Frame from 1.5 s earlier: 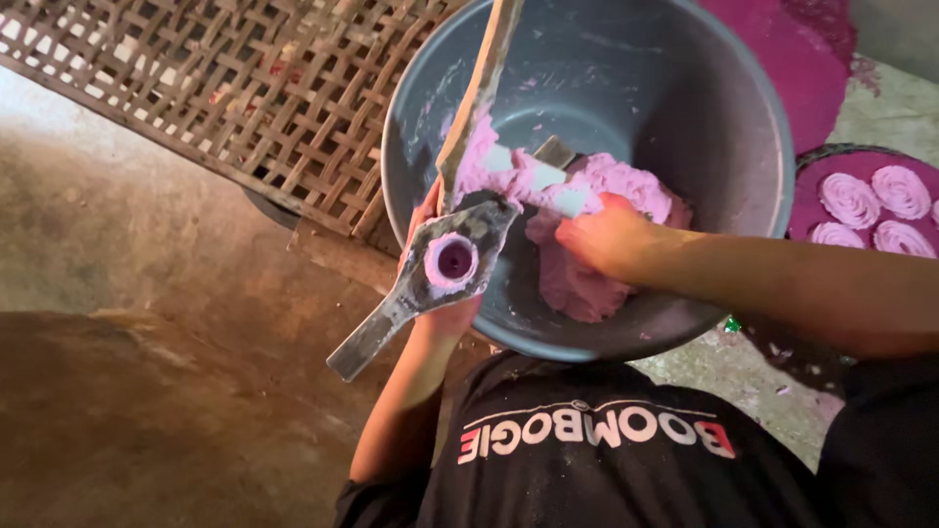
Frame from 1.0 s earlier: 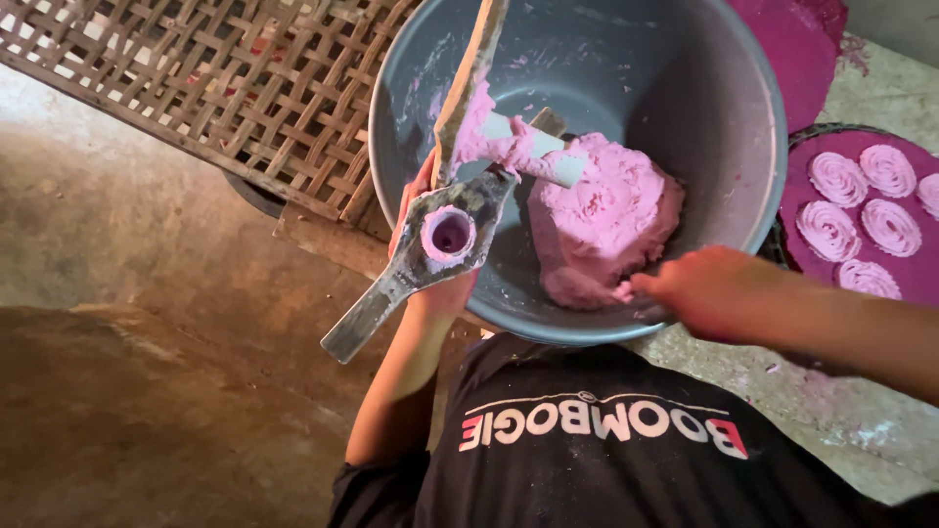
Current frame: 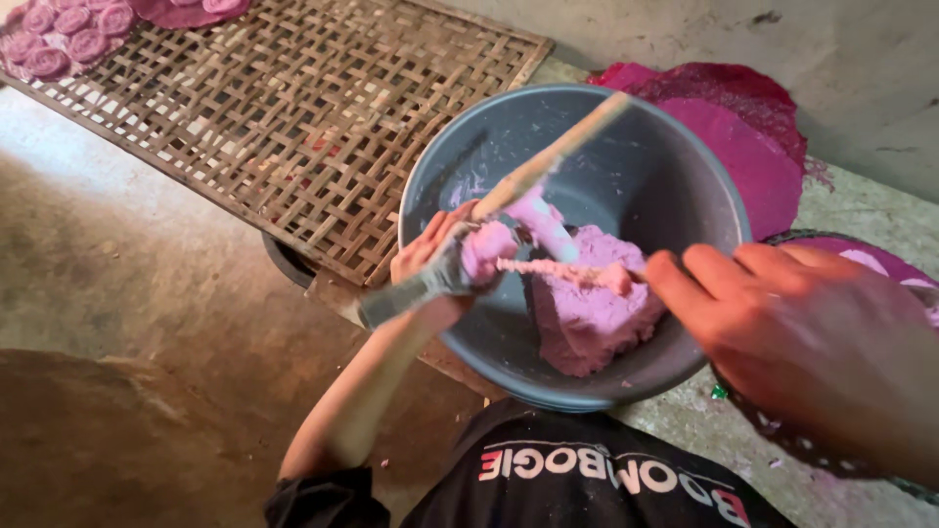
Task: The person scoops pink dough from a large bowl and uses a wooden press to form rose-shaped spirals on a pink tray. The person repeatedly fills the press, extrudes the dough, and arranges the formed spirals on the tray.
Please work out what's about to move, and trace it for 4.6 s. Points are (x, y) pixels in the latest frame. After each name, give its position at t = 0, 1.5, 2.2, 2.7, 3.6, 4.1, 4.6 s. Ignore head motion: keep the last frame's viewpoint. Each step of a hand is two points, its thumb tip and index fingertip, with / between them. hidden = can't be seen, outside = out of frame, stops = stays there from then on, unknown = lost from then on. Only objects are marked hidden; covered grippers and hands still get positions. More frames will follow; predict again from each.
wooden dough press: (477, 242) (436, 160) (591, 385) (703, 423) outside outside outside
wooden scooping stick: (572, 271) (580, 286) (643, 270) stops
round dark-rimmed tray: (866, 271) (866, 271) (866, 271) (866, 271) (872, 336) (855, 333) (858, 324)
pink mat with dough spirals: (873, 267) (873, 267) (873, 267) (873, 267) (874, 328) (856, 325) (859, 317)
left hand: (512, 270)/(494, 215) (463, 192)/(454, 170) (590, 375)/(594, 326) (681, 442)/(712, 364) (758, 378)/(754, 348) (724, 324)/(723, 301) (844, 260)/(924, 244)
right hand: (696, 310)/(656, 257) (614, 307)/(601, 285) (701, 445)/(706, 427) outside/(726, 431) outside outside outside/(931, 479)

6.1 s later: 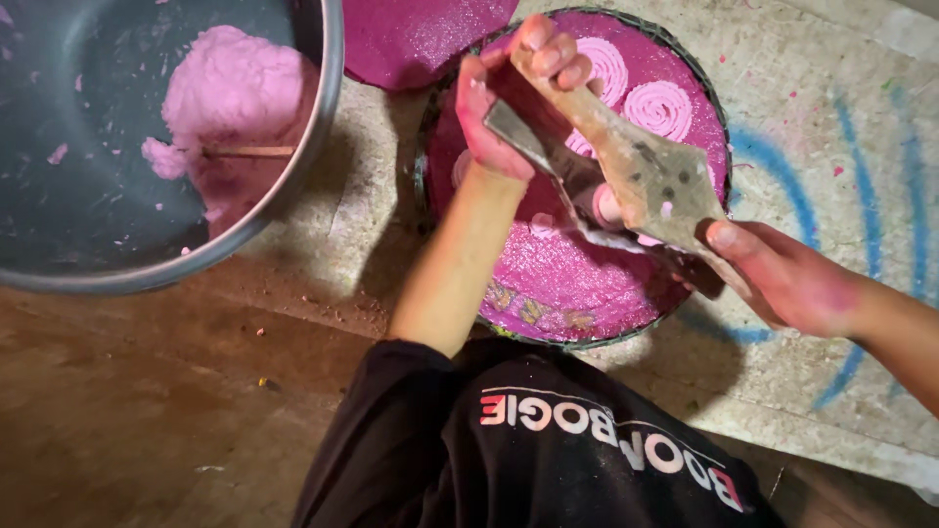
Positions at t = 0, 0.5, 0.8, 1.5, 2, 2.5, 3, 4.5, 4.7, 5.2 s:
wooden dough press: (631, 188) (632, 204) (612, 173) (648, 185) (557, 169) (606, 229) (646, 267) (293, 286) (246, 324) (207, 304)
small piece of pink dough: (544, 226) (544, 226) (544, 226) (544, 226) (544, 226) (544, 226) (544, 226) (532, 190) (512, 197) (506, 217)
left hand: (491, 53)/(528, 45) (481, 75)/(526, 65) (453, 25)/(508, 27) (502, 45)/(555, 45) (379, 27)/(431, 30) (457, 97)/(504, 103) (479, 98)/(555, 110) outside outside outside
right hand: (701, 225)/(670, 242) (726, 243)/(681, 261) (692, 213)/(657, 235) (747, 234)/(702, 271) (642, 211)/(608, 227) (700, 267)/(658, 304) (758, 310)/(696, 339) (460, 235)/(454, 204) (505, 218)/(507, 196) (510, 232)/(517, 204)

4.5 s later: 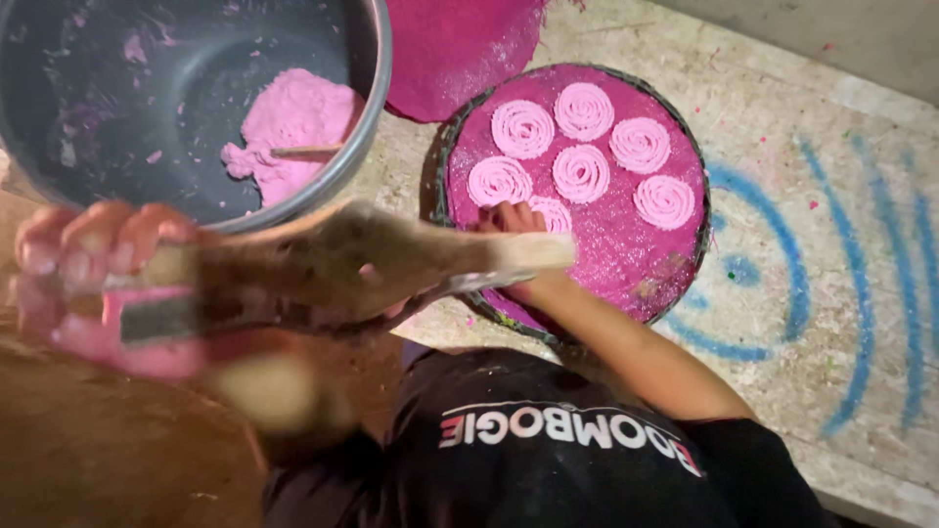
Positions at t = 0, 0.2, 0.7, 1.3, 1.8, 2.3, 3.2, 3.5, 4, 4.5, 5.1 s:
wooden dough press: (337, 276) (291, 311) (257, 295) (268, 277) (609, 217) (579, 218) (558, 225) (594, 203) (573, 232) (581, 187) (616, 242)
small piece of pink dough: (546, 219) (527, 223) (521, 233) hidden hidden hidden hidden hidden hidden hidden hidden
left hand: (37, 308)/(61, 288) (5, 376)/(38, 351) outside outside/(18, 276) (483, 105)/(506, 110) (465, 112)/(484, 130) (416, 107)/(452, 128) (457, 89)/(493, 103) (430, 121)/(468, 138) (442, 67)/(484, 85) (480, 128)/(517, 143)
right hand: (479, 256)/(476, 228) (521, 240)/(523, 221) (526, 245)/(533, 222) (434, 143)/(399, 173) (673, 244)/(650, 292) (629, 238)/(615, 258) (622, 249)/(603, 288) (660, 229)/(653, 273) (634, 250)/(636, 307) (643, 212)/(625, 235) (681, 263)/(680, 322)

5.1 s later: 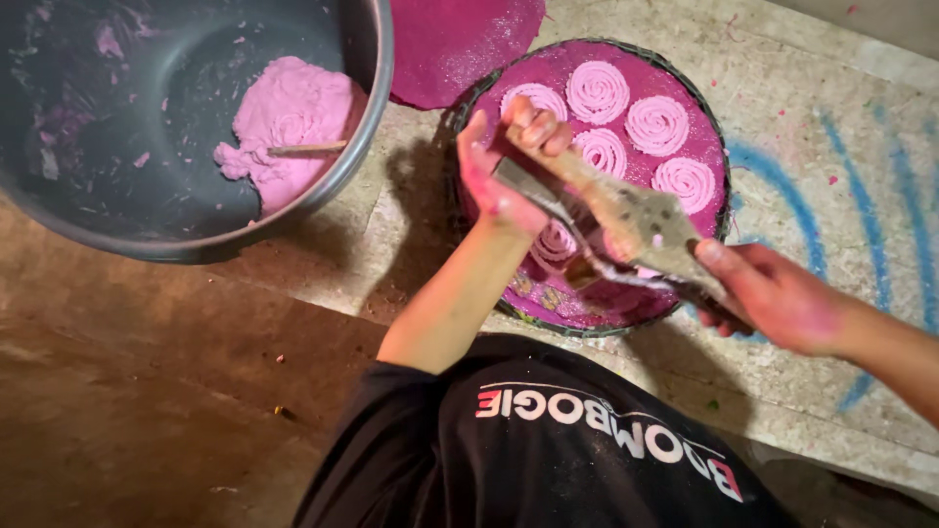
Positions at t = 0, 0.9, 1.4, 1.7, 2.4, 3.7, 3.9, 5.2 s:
wooden dough press: (628, 227) (552, 210) (558, 217) (607, 203) (747, 292) (759, 311) (760, 283) (738, 257)
round dark-rimmed tray: (590, 186) (590, 186) (590, 186) (590, 186) (590, 186) (586, 198) (574, 192) (566, 210)
pink mat with dough spirals: (593, 176) (593, 176) (593, 176) (593, 176) (593, 176) (587, 190) (579, 186) (578, 203)
left hand: (475, 117)/(515, 130) (387, 92)/(435, 107) (483, 219)/(487, 187) (524, 266)/(523, 235) (556, 262)/(556, 246) (486, 288)/(435, 248) (457, 247)/(432, 208) (487, 236)/(487, 220)
right hand: (699, 244)/(701, 306) (619, 226)/(602, 260) (629, 238)/(618, 278) (672, 248)/(641, 281) (781, 356)/(692, 319) (790, 375)/(697, 331) (785, 352)/(707, 307) (771, 334)/(704, 294)

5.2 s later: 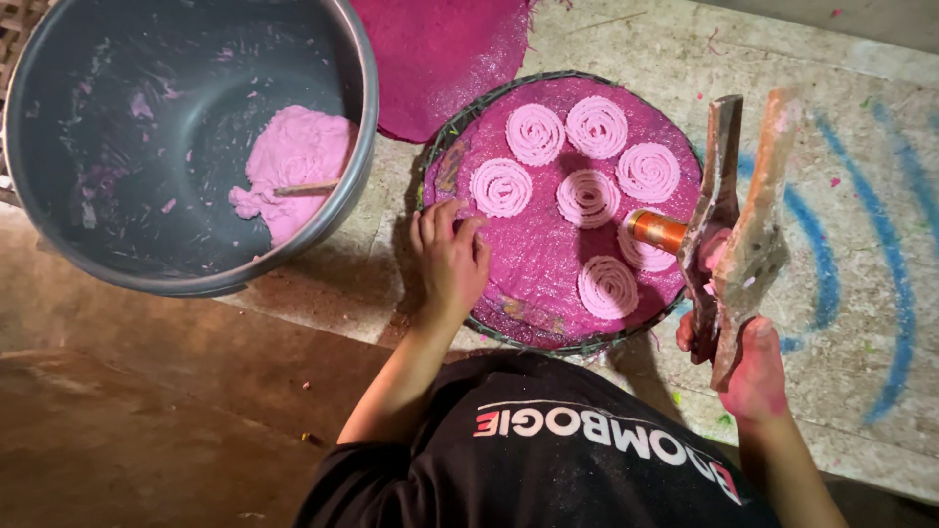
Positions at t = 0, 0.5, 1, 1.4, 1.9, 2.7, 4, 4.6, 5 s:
wooden dough press: (734, 249) (639, 223) (567, 194) (545, 187) (548, 178) (546, 191) (594, 226) (653, 208) (630, 184)
left hand: (484, 242)/(483, 227) (509, 160)/(547, 131) (449, 115)/(475, 136) (429, 109)/(457, 131) (420, 93)/(451, 118) (407, 97)/(443, 122) (471, 127)/(492, 160) (552, 134)/(595, 142) (568, 213)/(577, 189)
right hand: (770, 325)/(704, 289) (699, 271)/(660, 305) (620, 217)/(619, 237) (601, 210)/(606, 234) (605, 202)/(601, 218) (604, 208)/(601, 228) (656, 239)/(682, 297) (725, 235)/(723, 270) (682, 214)/(682, 242)

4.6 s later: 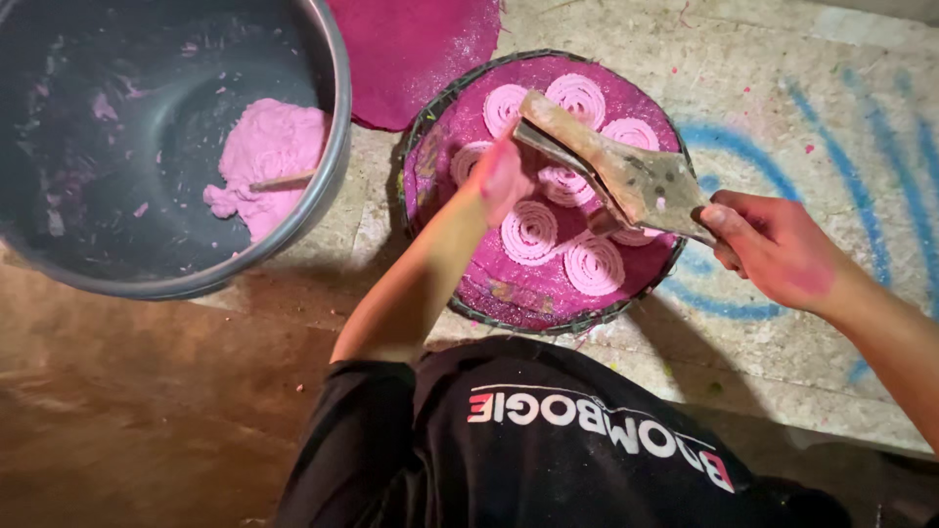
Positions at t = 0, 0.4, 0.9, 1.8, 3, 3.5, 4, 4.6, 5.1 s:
wooden dough press: (634, 188) (611, 164) (651, 189) (735, 285) (793, 330) (793, 330) (793, 330) (793, 330) (762, 337)
pink mat with dough spirals: (556, 186) (556, 186) (556, 186) (556, 186) (555, 199) (559, 198) (601, 203) outside outside
left hand: (527, 119)/(572, 124) (552, 199)/(559, 175) (533, 202)/(541, 181) (466, 233)/(440, 220) (452, 237)/(439, 234) (459, 219)/(444, 223) (490, 191)/(495, 173) (840, 126)/(847, 105) (652, 232)/(649, 209)
right hand: (708, 210)/(708, 246) (663, 192)/(666, 220) (707, 242)/(660, 251) (729, 329)/(764, 330) (674, 175)/(682, 165) (654, 174)/(669, 157) (693, 128)/(695, 130) outside (734, 383)/(766, 345)

